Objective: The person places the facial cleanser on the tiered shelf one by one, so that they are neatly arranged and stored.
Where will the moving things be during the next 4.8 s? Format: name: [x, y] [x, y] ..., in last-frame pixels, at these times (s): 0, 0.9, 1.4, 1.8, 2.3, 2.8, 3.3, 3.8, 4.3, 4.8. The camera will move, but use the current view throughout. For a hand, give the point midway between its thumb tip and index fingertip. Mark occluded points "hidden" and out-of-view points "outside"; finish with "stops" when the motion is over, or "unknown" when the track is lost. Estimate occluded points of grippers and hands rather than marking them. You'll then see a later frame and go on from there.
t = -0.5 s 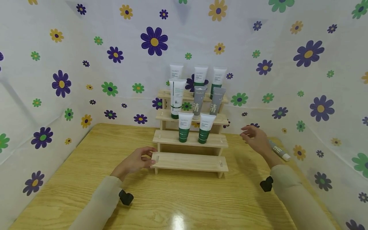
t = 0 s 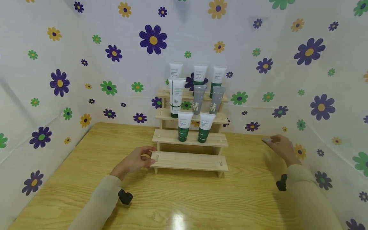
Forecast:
gray facial cleanser tube with white cap: [270, 143] [276, 149] [270, 147] [264, 148] [262, 148] [253, 139] [245, 133] [233, 138] [223, 140] [210, 146]
right hand: [269, 139] [280, 149] [275, 151] [271, 154] [268, 153] [257, 146] [244, 140] [231, 143] [223, 145] [208, 148]

